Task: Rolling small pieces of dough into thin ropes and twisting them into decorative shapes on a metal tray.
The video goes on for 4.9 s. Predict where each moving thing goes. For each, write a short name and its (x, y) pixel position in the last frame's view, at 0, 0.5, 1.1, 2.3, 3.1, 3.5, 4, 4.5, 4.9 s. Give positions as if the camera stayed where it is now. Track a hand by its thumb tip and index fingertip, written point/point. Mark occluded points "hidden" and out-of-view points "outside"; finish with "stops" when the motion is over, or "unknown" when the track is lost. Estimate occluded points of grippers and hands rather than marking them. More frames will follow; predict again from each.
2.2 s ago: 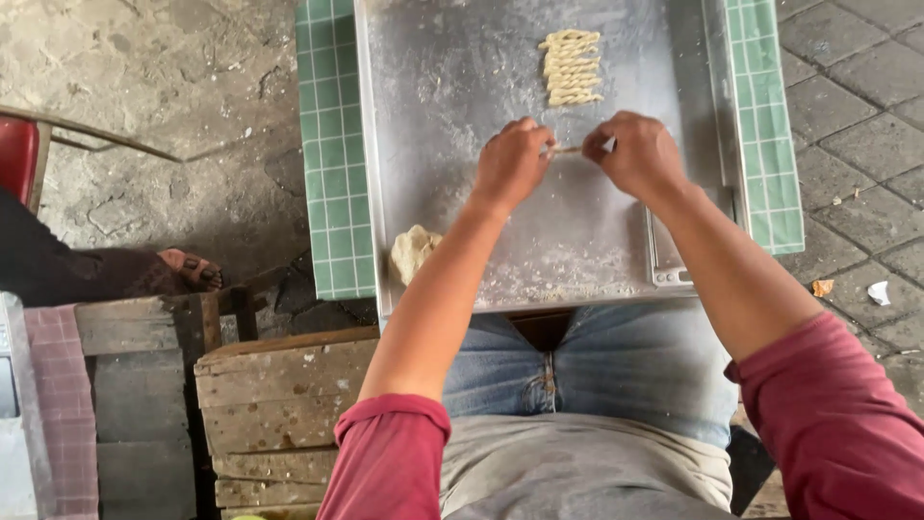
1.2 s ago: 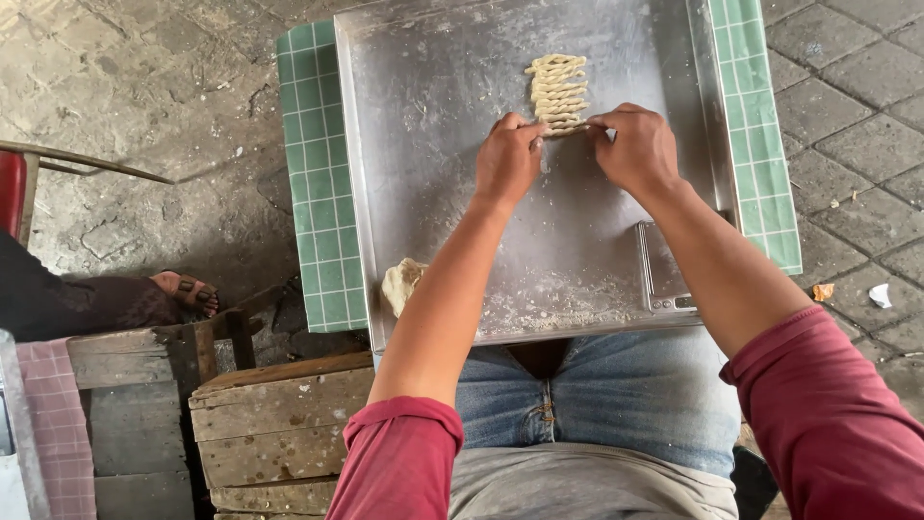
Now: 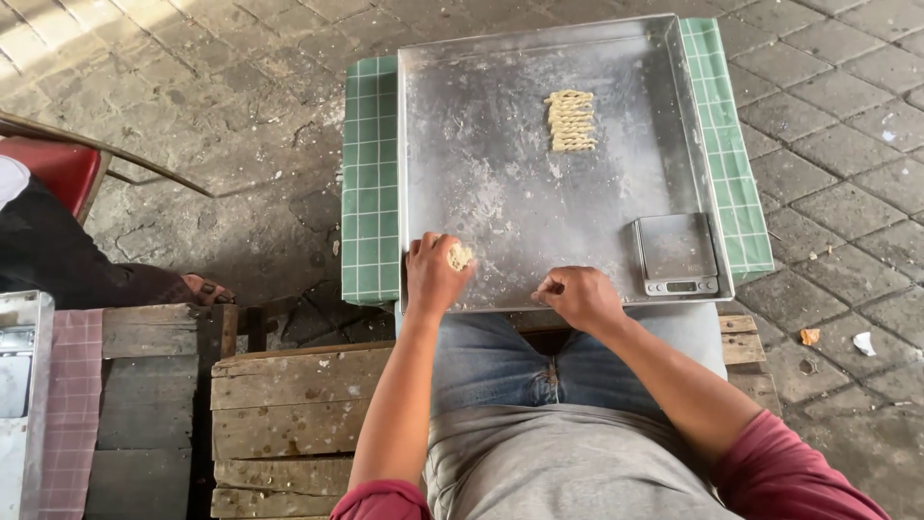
small piece of dough: hidden hidden (464, 252) (552, 260) (542, 264) (537, 266) (563, 258) (672, 242) (676, 249)
left hand: (472, 267)/(457, 248) (467, 255)/(455, 246) (474, 268)/(428, 208) (545, 270)/(544, 240) (535, 270)/(531, 240) (536, 270)/(539, 259) (529, 266)/(531, 259) (541, 268)/(537, 258) (533, 267)/(532, 258)
right hand: (539, 293)/(542, 295) (536, 293)/(533, 295) (462, 258)/(455, 242) (554, 267)/(564, 252) (545, 267)/(545, 253) (539, 266)/(545, 261) (558, 262)/(562, 253) (690, 243)/(681, 238) (623, 262)/(610, 262)

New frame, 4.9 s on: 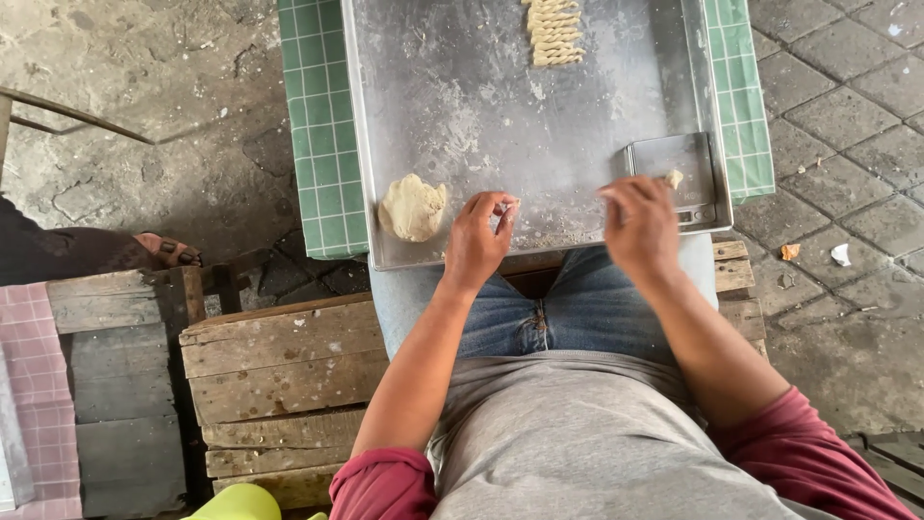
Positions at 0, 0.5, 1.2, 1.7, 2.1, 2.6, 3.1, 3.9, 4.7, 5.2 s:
small piece of dough: (674, 179) (674, 179) (590, 196) (537, 207) (529, 200) (534, 202) (525, 194) (531, 206) stops
left hand: (514, 209)/(512, 200) (473, 201)/(479, 194) (456, 197)/(448, 174) (536, 209)/(537, 201) (524, 198)/(528, 205) (531, 208)/(534, 193) (532, 201)/(521, 193) (531, 195)/(539, 213) (525, 198)/(543, 210) (525, 202)/(529, 222)
right hand: (613, 196)/(599, 197) (581, 219)/(577, 221) (672, 168)/(674, 164) (539, 194)/(545, 197) (527, 206)/(531, 193) (537, 199)/(537, 193) (531, 204)/(526, 192) (533, 207)/(525, 193) (541, 203)/(538, 201) (532, 214)/(517, 196)

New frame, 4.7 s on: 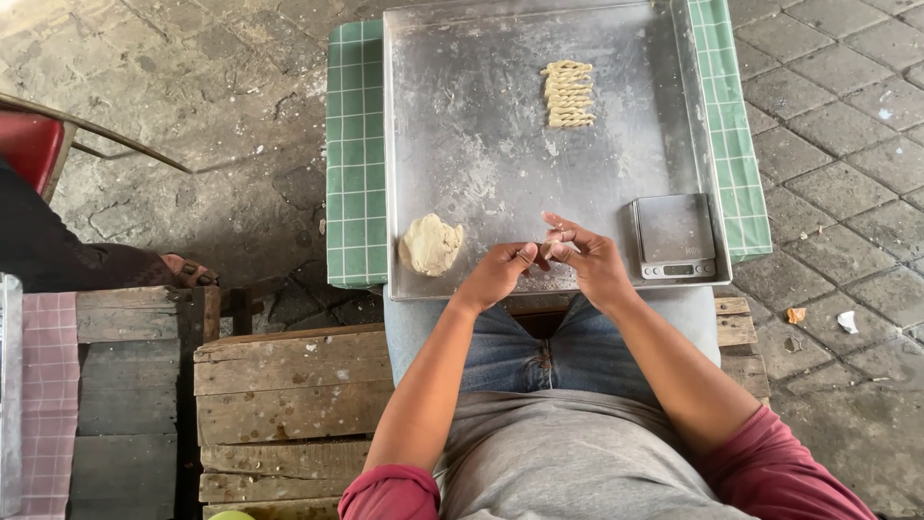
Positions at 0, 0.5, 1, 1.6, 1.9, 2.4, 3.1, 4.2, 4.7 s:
left hand: (537, 240)/(553, 253) (538, 243)/(540, 262) (546, 239)/(549, 265) (540, 245)/(541, 263) (544, 241)/(544, 265) (525, 236)/(537, 267) (496, 175)/(498, 197) (421, 124)/(375, 101) (422, 126)/(375, 104)
right hand: (552, 246)/(549, 244) (543, 254)/(530, 238) (545, 252)/(539, 241) (534, 260)/(535, 239) (536, 256)/(530, 239) (542, 253)/(542, 242) (559, 226)/(537, 203) (489, 236)/(509, 186) (444, 162)/(462, 114)

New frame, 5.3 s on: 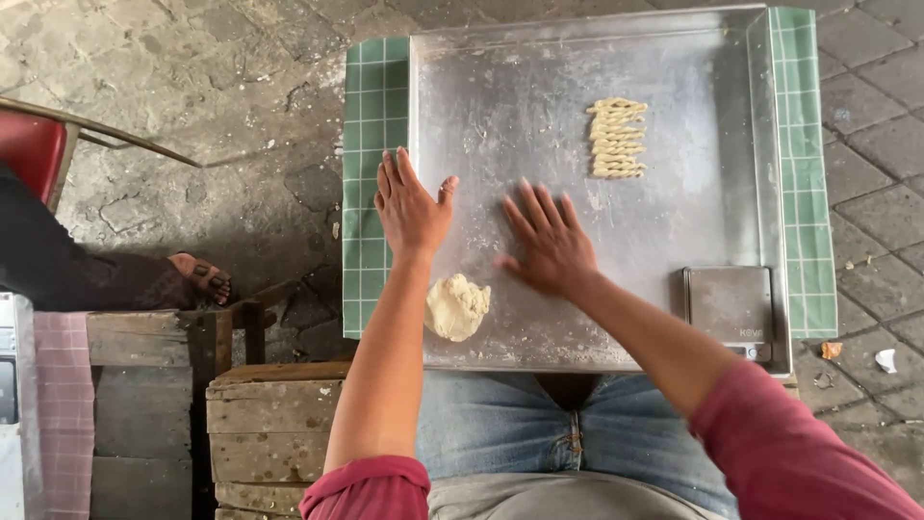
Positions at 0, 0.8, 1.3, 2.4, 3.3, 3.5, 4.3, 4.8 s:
small piece of dough: hidden (579, 236) hidden hidden (565, 258) (566, 246) (575, 274) (574, 273)
left hand: (454, 180)/(399, 152) (452, 180)/(399, 154) (454, 178)/(400, 154) (555, 282)/(548, 234) (558, 310)/(555, 262) (563, 285)/(556, 239) (573, 320)/(570, 275) (572, 317)/(563, 274)
right hand: (490, 267)/(506, 201) (477, 235)/(492, 177) (487, 285)/(504, 215) (564, 268)/(555, 225) (582, 301)/(581, 258) (573, 274)/(576, 231) (585, 316)/(580, 272) (587, 313)/(587, 270)

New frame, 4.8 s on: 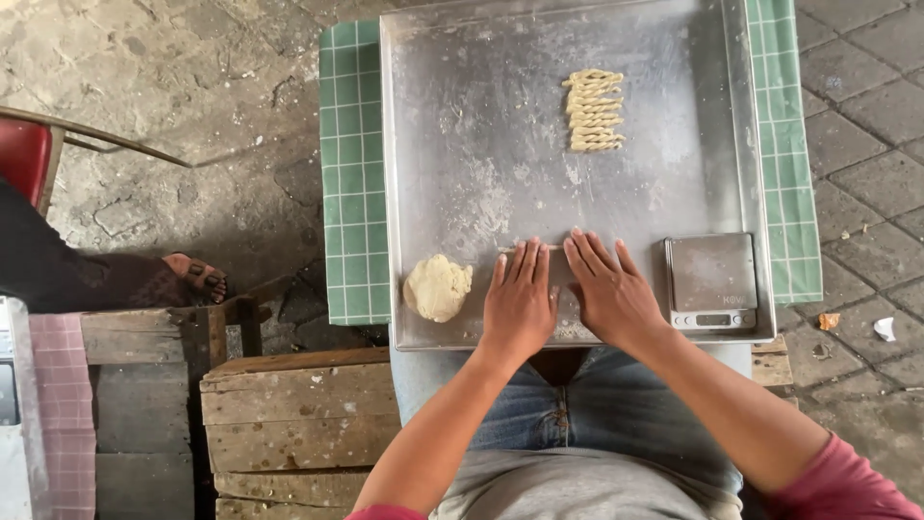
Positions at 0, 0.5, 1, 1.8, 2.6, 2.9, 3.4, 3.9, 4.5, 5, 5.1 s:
small piece of dough: (556, 247) (553, 243) (550, 238) (552, 235) (560, 257) (562, 265) (568, 261) stops
left hand: (554, 292)/(544, 248) (541, 272)/(538, 228) (545, 288)/(539, 243) (547, 278)/(536, 235) (556, 296)/(550, 252) (560, 310)/(553, 262) (563, 309)/(556, 265) (555, 300)/(551, 250) (555, 310)/(554, 262) (560, 311)/(555, 266) (559, 300)/(555, 254)
right hand: (570, 287)/(569, 244) (551, 266)/(548, 224) (557, 281)/(558, 242) (563, 274)/(568, 230) (566, 288)/(560, 248) (573, 304)/(567, 264) (584, 302)/(581, 261) (562, 289)/(561, 245) (570, 305)/(568, 262) (573, 306)/(575, 264) (571, 294)/(574, 251)

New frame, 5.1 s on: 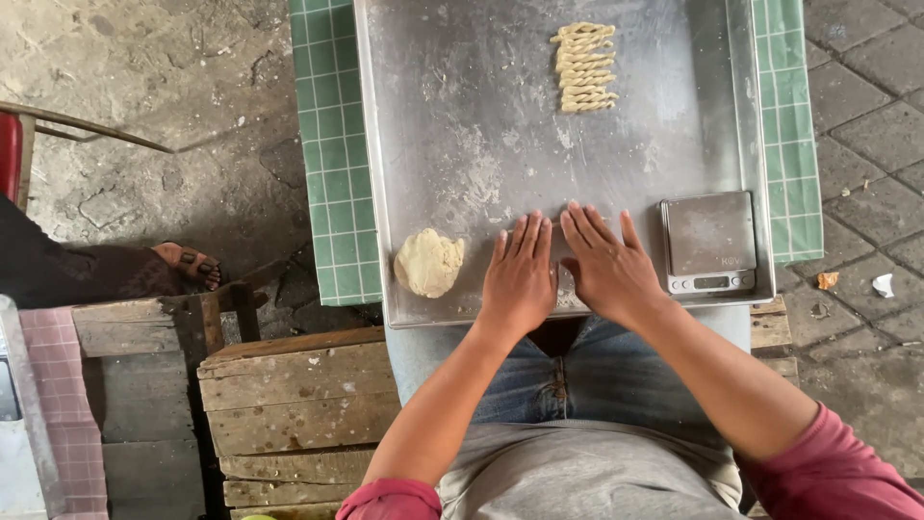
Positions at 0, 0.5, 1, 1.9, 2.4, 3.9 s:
small piece of dough: (556, 222) (560, 224) (559, 218) (556, 228) (558, 227) (547, 245)
left hand: (552, 269)/(546, 222) (548, 265)/(542, 222) (516, 239)/(508, 224) (543, 249)/(546, 260) (546, 234)/(546, 235) (530, 247)/(532, 242)
right hand: (564, 262)/(565, 218) (572, 262)/(576, 217) (607, 216)/(606, 205) (564, 246)/(562, 245) (566, 258)/(563, 248) (566, 255)/(559, 247)

